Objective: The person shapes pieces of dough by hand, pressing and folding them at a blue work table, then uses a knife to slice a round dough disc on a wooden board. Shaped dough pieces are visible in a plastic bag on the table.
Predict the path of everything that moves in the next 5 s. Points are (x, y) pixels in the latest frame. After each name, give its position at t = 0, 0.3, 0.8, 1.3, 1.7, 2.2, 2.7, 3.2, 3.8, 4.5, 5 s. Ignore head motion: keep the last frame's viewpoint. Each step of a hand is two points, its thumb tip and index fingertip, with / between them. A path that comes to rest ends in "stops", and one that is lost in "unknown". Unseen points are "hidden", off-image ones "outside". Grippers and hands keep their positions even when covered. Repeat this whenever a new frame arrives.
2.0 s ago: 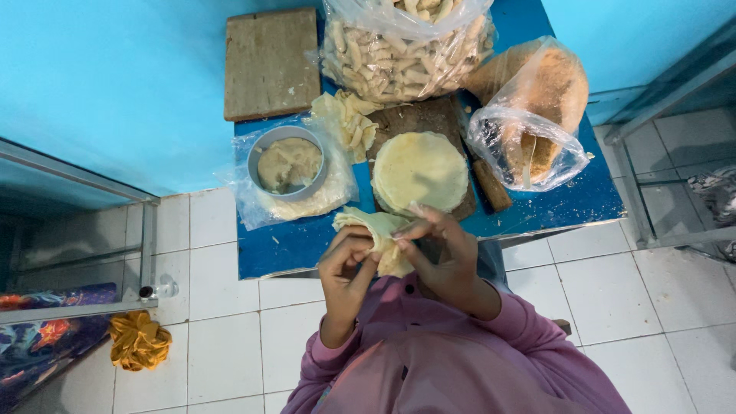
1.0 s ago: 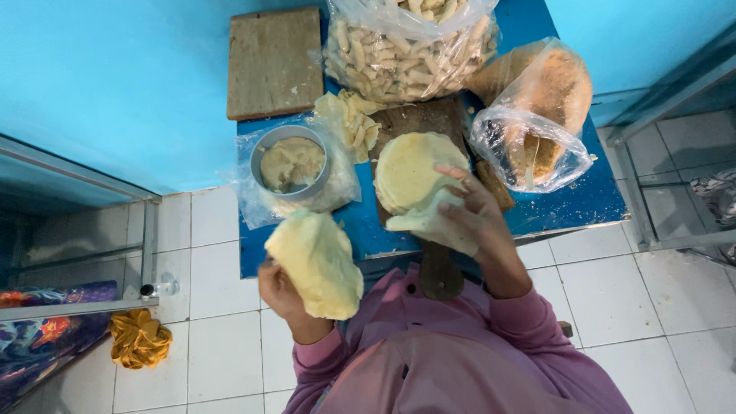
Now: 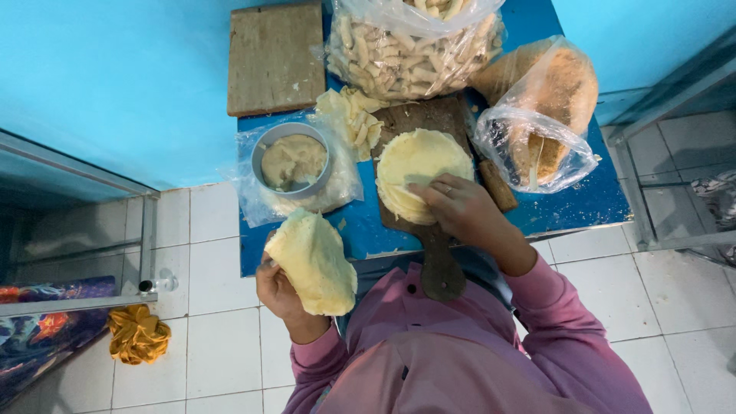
bunch of thin pale yellow dough wrappers: (312, 262) (321, 261) (328, 260) (361, 245) (376, 232) (340, 247) (303, 267) (311, 262) (308, 261) (339, 260) (346, 259)
thin round dough wrapper: hidden hidden hidden hidden hidden (411, 222) (446, 134) (425, 173) stops
left hand: (272, 258)/(286, 228) (284, 257)/(296, 242) (291, 252)/(301, 249) (339, 241)/(339, 233) (378, 246)/(375, 242) (299, 254)/(309, 243) (263, 260)/(279, 252) (274, 258)/(285, 250) (273, 257)/(285, 249) (311, 248)/(318, 249) (319, 247)/(327, 247)
right hand: (431, 206)/(411, 186) (461, 184)/(454, 157) (451, 198)/(440, 178) (443, 224)/(437, 196) (398, 247)/(400, 208) (444, 205)/(429, 176) (449, 166)/(446, 142) (410, 210)/(385, 180) (444, 165)/(439, 142) (459, 156)/(462, 124) (457, 153)/(459, 114)

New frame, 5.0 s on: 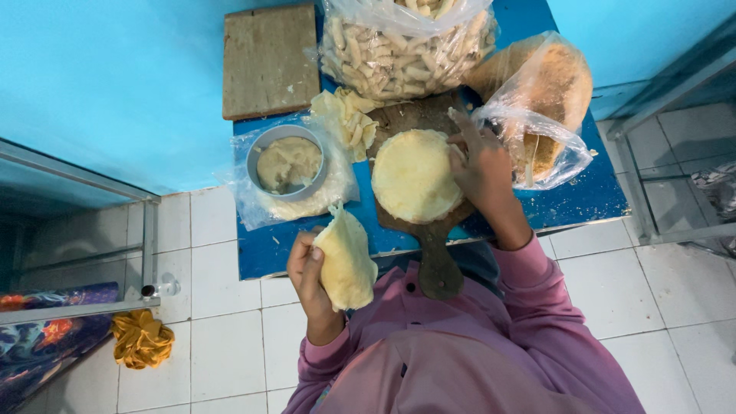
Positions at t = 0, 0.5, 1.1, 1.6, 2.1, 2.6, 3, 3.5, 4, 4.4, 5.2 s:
bunch of thin pale yellow dough wrappers: (345, 260) (345, 260) (379, 228) (377, 236) (378, 232) (384, 240) (387, 241) (336, 256) (284, 274) (293, 269) (324, 260)
thin round dough wrapper: hidden hidden hidden hidden hidden hidden hidden (409, 246) (483, 138) (420, 165) (417, 175)
left hand: (318, 249)/(325, 249) (318, 248)/(326, 248) (372, 238)/(373, 225) (373, 240)/(364, 219) (378, 244)/(373, 234) (379, 247)/(378, 241) (373, 251)/(374, 245) (289, 262)/(301, 225) (243, 271)/(264, 242) (259, 266)/(265, 254) (290, 248)/(308, 227)
right hand: (454, 152)/(455, 113) (450, 152)/(458, 111) (381, 262)/(394, 214) (396, 254)/(404, 207) (388, 258)/(397, 209) (400, 243)/(403, 210) (398, 248)/(402, 191) (429, 229)/(432, 172) (500, 131)/(532, 88) (420, 199)/(392, 178) (420, 172)/(409, 146)

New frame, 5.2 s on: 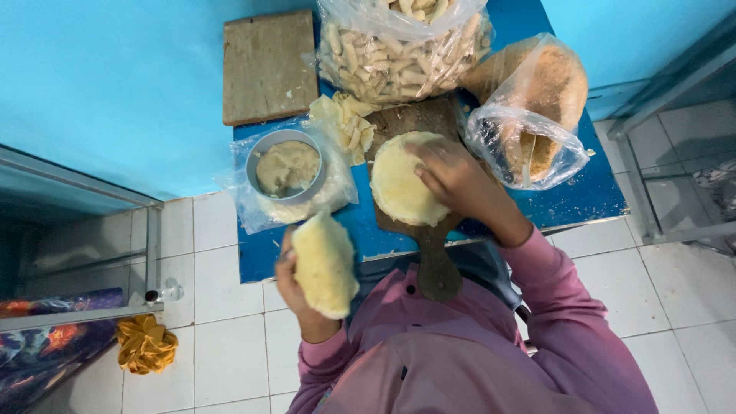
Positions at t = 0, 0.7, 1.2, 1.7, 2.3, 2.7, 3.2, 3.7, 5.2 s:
bunch of thin pale yellow dough wrappers: (324, 263) (384, 238) (345, 231) (278, 273) (292, 265) (349, 258) (384, 230) (388, 227) (375, 225)
thin round dough wrapper: hidden hidden (406, 217) (502, 179) (420, 174) stops
left hand: (290, 251)/(308, 230) (379, 240)/(372, 235) (316, 257)/(312, 238) (235, 279)/(241, 251) (250, 271)/(255, 241) (321, 250)/(321, 234) (362, 226)/(366, 213) (399, 245)/(384, 227) (356, 235)/(360, 223)
right hand: (418, 175)/(408, 148) (395, 245)/(406, 203) (444, 205)/(457, 169) (540, 163)/(563, 152) (418, 203)/(399, 183) (415, 186)/(416, 143) (385, 267)/(398, 223) (403, 240)/(416, 208) (376, 280)/(361, 262)

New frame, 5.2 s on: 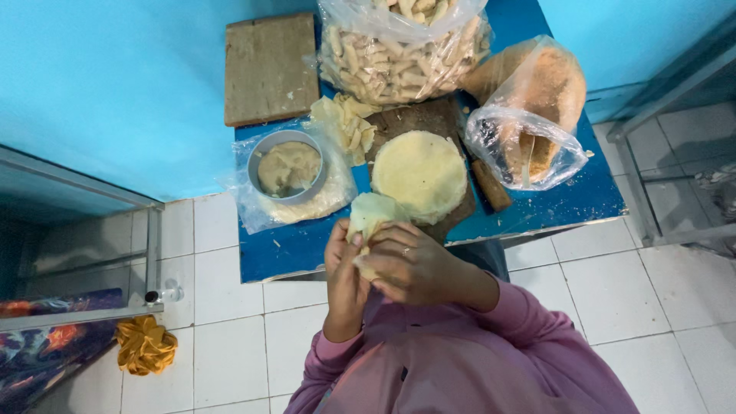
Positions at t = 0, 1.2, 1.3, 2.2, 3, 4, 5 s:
bunch of thin pale yellow dough wrappers: (375, 225) (384, 239) (379, 248) (330, 251) (294, 255) (302, 252) (381, 248)
thin round dough wrapper: hidden hidden (404, 221) (435, 221) (418, 176) stops
left hand: (356, 236)/(360, 223) (381, 246)/(374, 237) (376, 247)/(369, 237) (287, 245)/(292, 230) (270, 261)/(267, 240) (276, 257)/(278, 235) (361, 238)/(362, 229)
right hand: (376, 280)/(361, 262) (397, 253)/(412, 191) (408, 232)/(417, 186) (459, 204)/(471, 170) (408, 224)/(399, 184) (440, 137)/(431, 106) (426, 217)/(425, 171)

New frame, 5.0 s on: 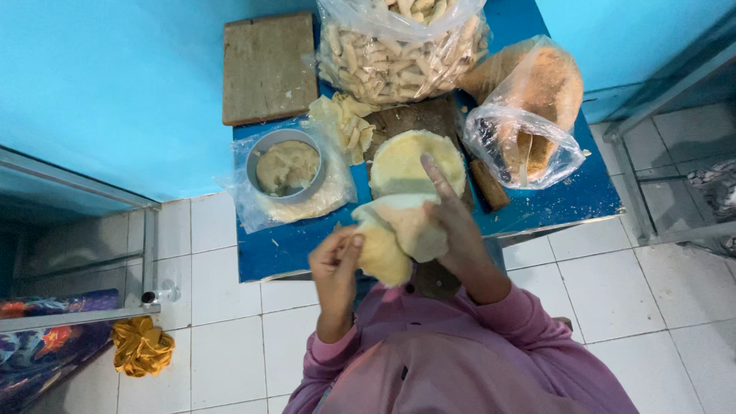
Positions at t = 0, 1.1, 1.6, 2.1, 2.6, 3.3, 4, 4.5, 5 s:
bunch of thin pale yellow dough wrappers: (379, 247) (330, 252) (331, 251) (331, 249) (346, 248) (351, 240) (392, 220) (386, 232) (387, 246)
thin round dough wrapper: (414, 224) (418, 175) stops
left hand: (359, 238)/(361, 228) (294, 248)/(300, 239) (297, 246)/(303, 237) (300, 245)/(305, 236) (317, 244)/(323, 235) (323, 237)/(329, 218) (399, 247)/(369, 194) (365, 225)/(358, 203) (375, 228)/(373, 210)
right hand: (425, 216)/(423, 170) (393, 182)/(370, 150) (462, 158)/(467, 130) (453, 166)/(460, 125) (424, 177)/(417, 147) (387, 218)/(380, 169) (404, 233)/(418, 184) (419, 220)/(433, 180) (392, 245)/(406, 187)

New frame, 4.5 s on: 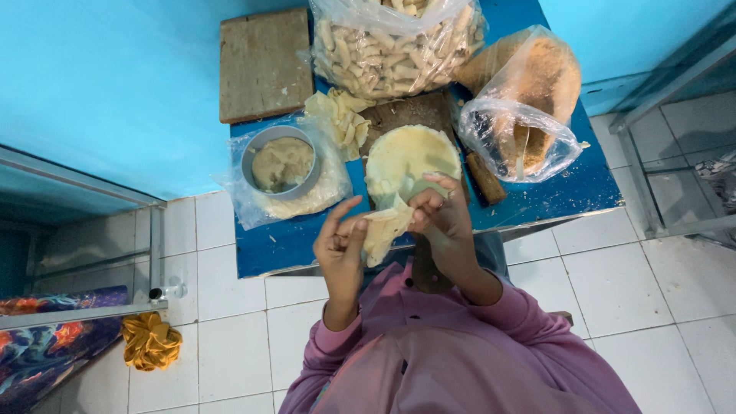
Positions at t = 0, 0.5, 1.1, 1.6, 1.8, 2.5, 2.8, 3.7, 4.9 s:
bunch of thin pale yellow dough wrappers: (384, 228) (384, 241) (362, 239) (286, 255) (301, 250) (314, 250) (401, 241) (382, 238) (400, 251)
thin round dough wrapper: hidden hidden (420, 236) (490, 180) (454, 109) (413, 172) stops
left hand: (363, 221)/(356, 199) (373, 223)/(370, 206) (339, 218)/(339, 219) (259, 235)/(271, 238) (264, 243)/(268, 236) (297, 235)/(301, 230) (392, 251)/(394, 224) (376, 238)/(384, 199) (401, 247)/(387, 212)
right hand: (417, 215)/(430, 175) (390, 241)/(403, 182) (435, 204)/(449, 161) (495, 150)/(524, 107) (463, 119)/(463, 111) (427, 190)/(417, 150) (401, 243)/(398, 174) (399, 258)/(403, 229) (415, 243)/(417, 230)

